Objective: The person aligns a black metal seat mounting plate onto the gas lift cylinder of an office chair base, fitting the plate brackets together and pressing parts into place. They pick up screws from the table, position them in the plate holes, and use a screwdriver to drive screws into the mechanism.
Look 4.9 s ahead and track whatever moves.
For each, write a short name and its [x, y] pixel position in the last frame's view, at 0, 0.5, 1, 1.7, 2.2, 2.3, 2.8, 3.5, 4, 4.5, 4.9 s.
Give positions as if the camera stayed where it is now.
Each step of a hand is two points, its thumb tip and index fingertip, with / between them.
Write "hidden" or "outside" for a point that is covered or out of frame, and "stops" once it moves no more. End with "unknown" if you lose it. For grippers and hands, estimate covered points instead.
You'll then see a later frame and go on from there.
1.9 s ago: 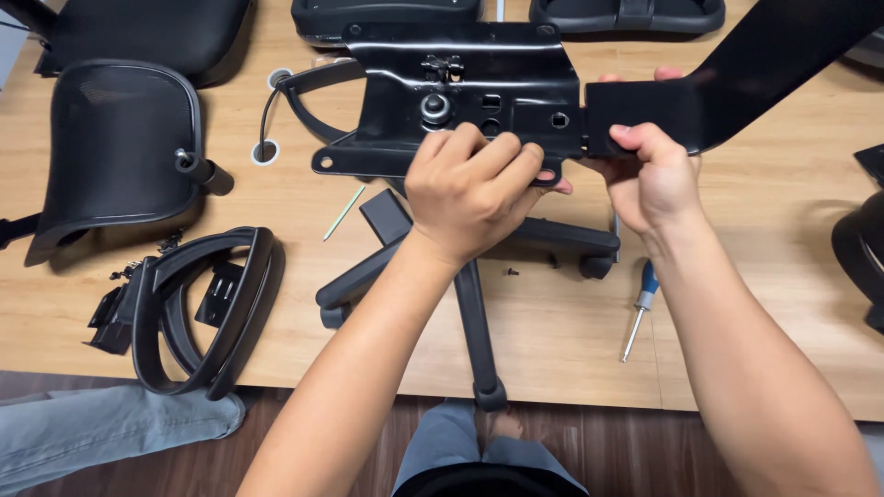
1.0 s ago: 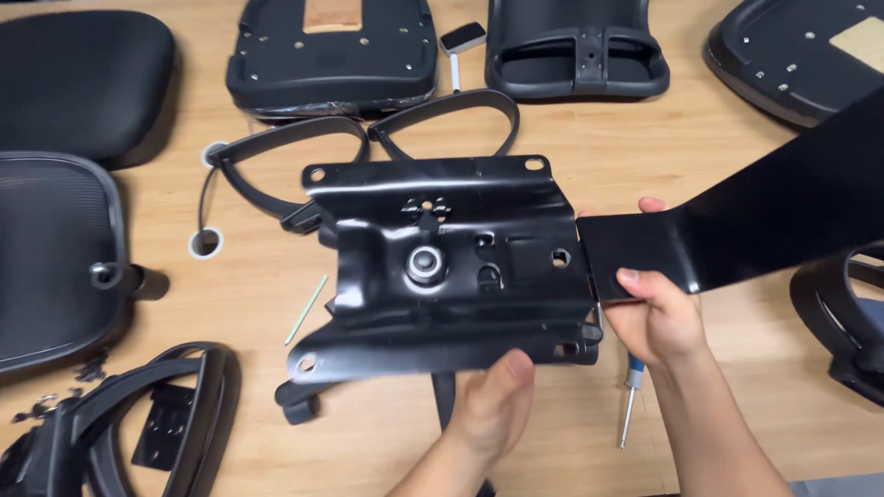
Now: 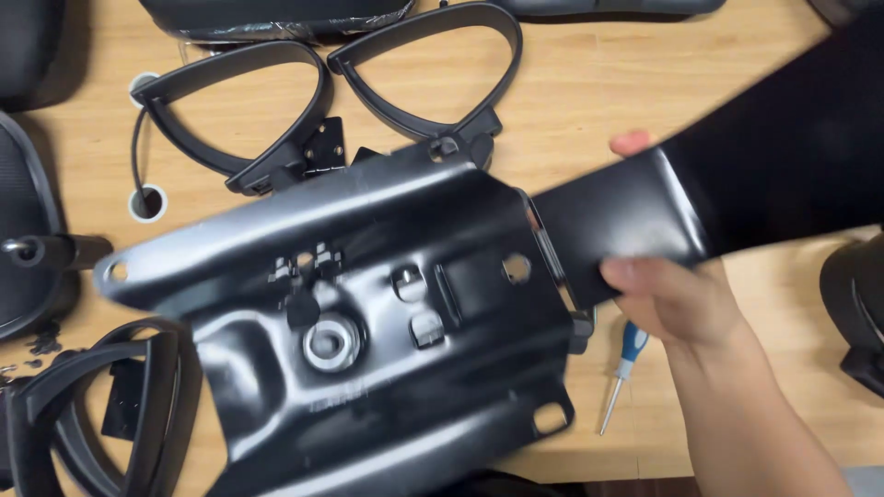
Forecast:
chair base assembly with black seat plate and backrest bracket: [359, 324] [385, 302] [385, 302] [392, 316] [386, 330] [390, 309] [378, 305] [384, 284] [380, 283] [380, 286] [386, 281]
left hand: outside/[400, 469] [502, 408]/[499, 362] [457, 421]/[489, 344] [472, 436]/[529, 398] [487, 476]/[507, 388] [513, 400]/[519, 359] [520, 375]/[524, 340] [425, 357]/[428, 335] [434, 365]/[438, 344] [435, 373]/[438, 353] [427, 387]/[429, 366]
right hand: [617, 267]/[631, 155] [645, 284]/[667, 166] [621, 275]/[631, 173] [641, 300]/[661, 170] [643, 299]/[664, 181] [640, 299]/[662, 183] [624, 299]/[631, 178] [585, 318]/[617, 175] [579, 299]/[603, 171] [542, 291]/[548, 196] [528, 289]/[521, 217]

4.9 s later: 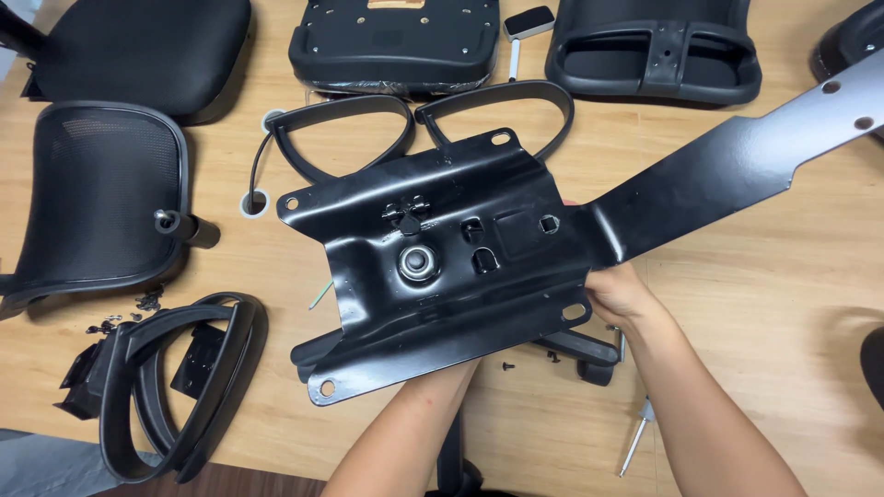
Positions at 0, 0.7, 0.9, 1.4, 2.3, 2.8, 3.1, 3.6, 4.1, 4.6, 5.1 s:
chair base assembly with black seat plate and backrest bracket: [439, 262] [442, 258] [445, 256] [441, 247] [441, 247] [442, 183] [425, 84] [434, 16] [489, 60] [500, 154] [484, 208]
left hand: [460, 365]/[463, 350] [541, 309]/[538, 293] [537, 309]/[532, 293] [447, 337]/[429, 335] [481, 347]/[421, 328] [470, 371]/[428, 338] [456, 384]/[413, 337] [449, 410]/[421, 348] outside/[413, 437] [416, 450]/[396, 453] unknown
right hand: [559, 276]/[557, 220] [607, 240]/[617, 180] [629, 231]/[638, 167] [674, 191]/[687, 110] [669, 199]/[661, 134] [714, 173]/[736, 71] [788, 111]/[801, 15] outside/[850, 3] [804, 48]/[777, 37] [699, 166]/[676, 168] [634, 220]/[617, 227]

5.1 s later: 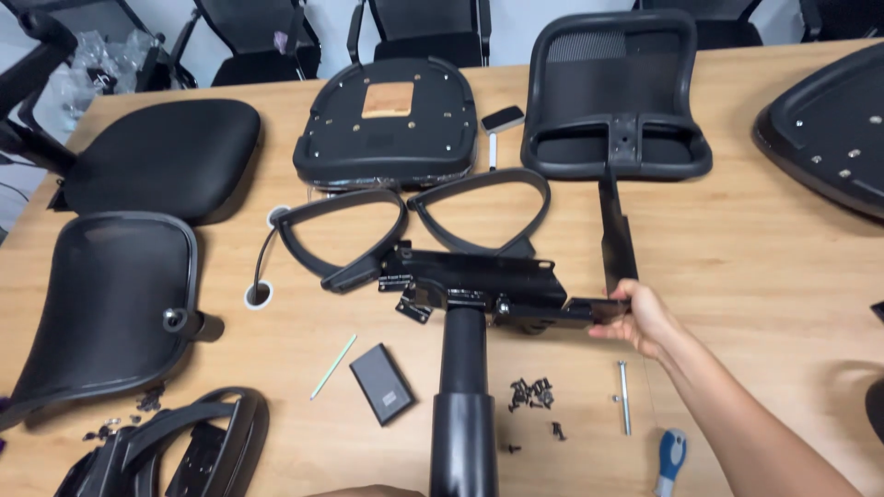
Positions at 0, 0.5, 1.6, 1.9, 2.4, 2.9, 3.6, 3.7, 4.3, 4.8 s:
chair base assembly with black seat plate and backrest bracket: [474, 283] [473, 296] [494, 306] [491, 305] [494, 309] stops
right hand: [617, 290]/[602, 297] [601, 296]/[596, 301] [597, 295]/[593, 312] [602, 280]/[598, 300] [592, 291]/[601, 300] [601, 328]/[599, 333] [595, 372]/[590, 379] [577, 396]/[577, 389] [587, 380]/[584, 382] [616, 391]/[629, 379]

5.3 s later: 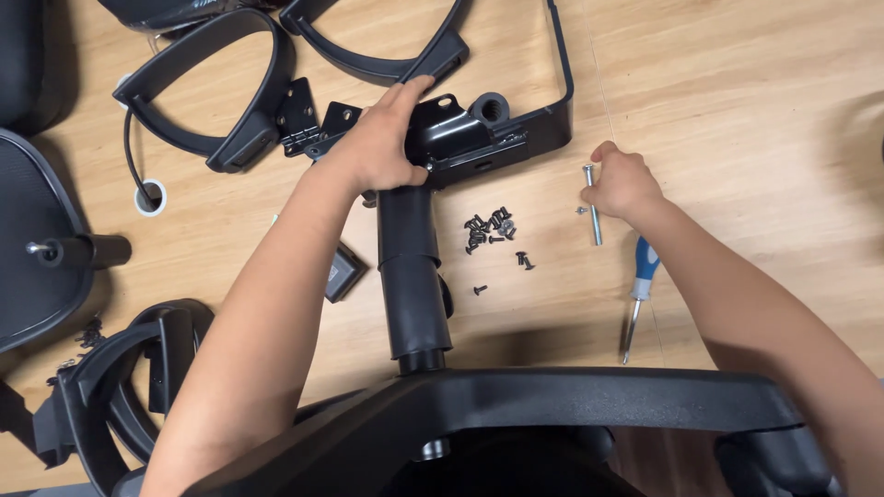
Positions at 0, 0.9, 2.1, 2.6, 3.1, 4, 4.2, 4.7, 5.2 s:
long silver bolt: [593, 206] [537, 189] [535, 159] [535, 129] [538, 155] [542, 126] [543, 115] [543, 120] [552, 129]
left hand: [421, 180]/[430, 77] [470, 174]/[437, 86] [418, 136]/[427, 102] [441, 135]/[428, 118] [431, 125]/[429, 122] [433, 120]/[434, 117] [434, 119]/[437, 118] [392, 97]/[403, 85] [325, 218]/[311, 209]
right hand: [587, 192]/[597, 159] [534, 165]/[541, 151] [544, 142]/[543, 141] [529, 160]/[554, 130] [540, 168]/[555, 160] [543, 141]/[561, 129] [541, 133]/[559, 121] [543, 134]/[560, 117] [548, 137]/[568, 119]

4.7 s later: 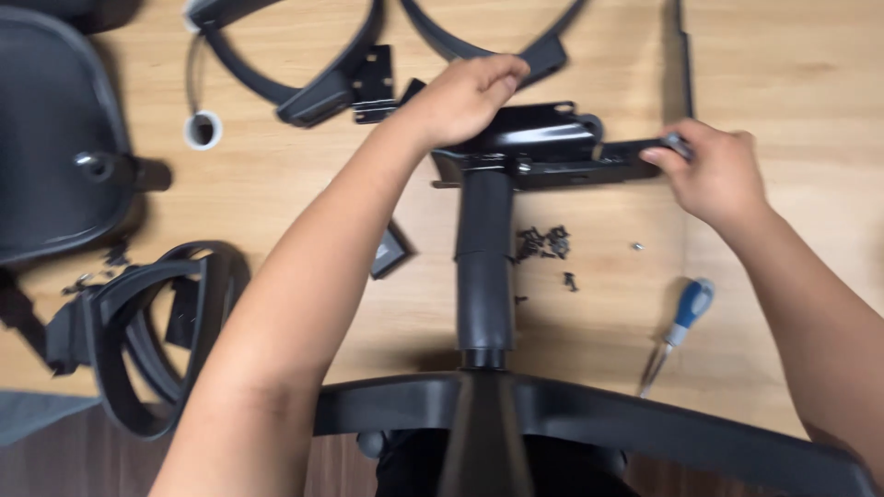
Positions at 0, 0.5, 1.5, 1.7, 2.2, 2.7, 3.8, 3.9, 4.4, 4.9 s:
chair base assembly with black seat plate and backrest bracket: [504, 142] [503, 137] [519, 159] [512, 146] [517, 143] [517, 140] [525, 143] [528, 145] [531, 144] [519, 145]
long silver bolt: [677, 145] [677, 153] [678, 157] [650, 184] [611, 242] [606, 295] stops
left hand: [508, 78]/[518, 68] [385, 185]/[369, 172] [559, 197]/[564, 122] [555, 188]/[560, 115] [554, 184]/[555, 109] [552, 182]/[550, 104] [554, 186]/[574, 108] [553, 185]/[574, 108] [553, 185]/[574, 112] [546, 183]/[567, 110]
right hand: [644, 154]/[666, 140] [645, 158]/[669, 143] [642, 165]/[662, 140] [619, 183]/[630, 172] [585, 239]/[598, 239] [570, 263]/[587, 251] [567, 249]/[563, 243] [566, 247]/[565, 241] [574, 234]/[573, 225] [575, 126]/[570, 96]

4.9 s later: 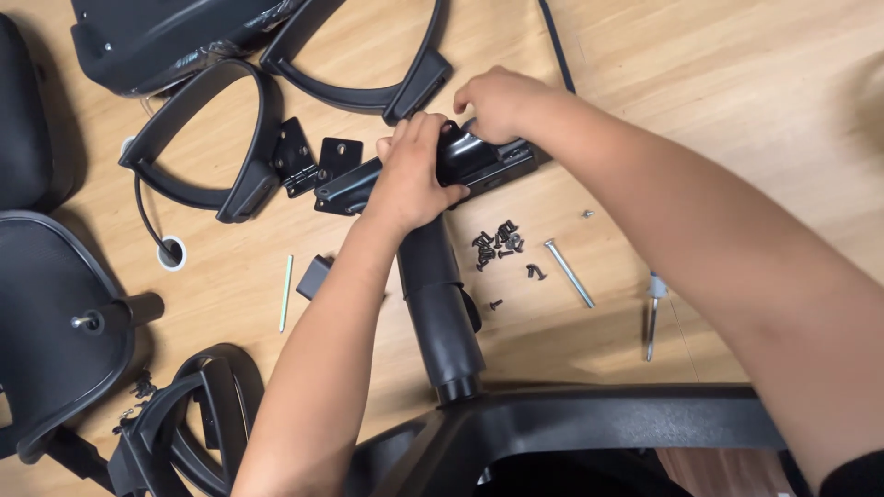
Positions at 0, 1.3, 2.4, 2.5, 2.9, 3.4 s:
chair base assembly with black seat plate and backrest bracket: [421, 175] [406, 180] [451, 178] [463, 157] [448, 152] [443, 149]
black cylindrical knob: [477, 127] [485, 120] [526, 127] [536, 97] [538, 88] [523, 83]
left hand: [462, 198]/[448, 128] [454, 203]/[439, 135] [494, 189]/[481, 129] [502, 174]/[492, 102] [488, 174]/[480, 102] [482, 169]/[469, 101]
right hand: [475, 134]/[461, 109] [497, 102]/[469, 91] [534, 120]/[526, 111] [547, 112]/[537, 83] [545, 108]/[534, 79] [524, 108]/[525, 64]

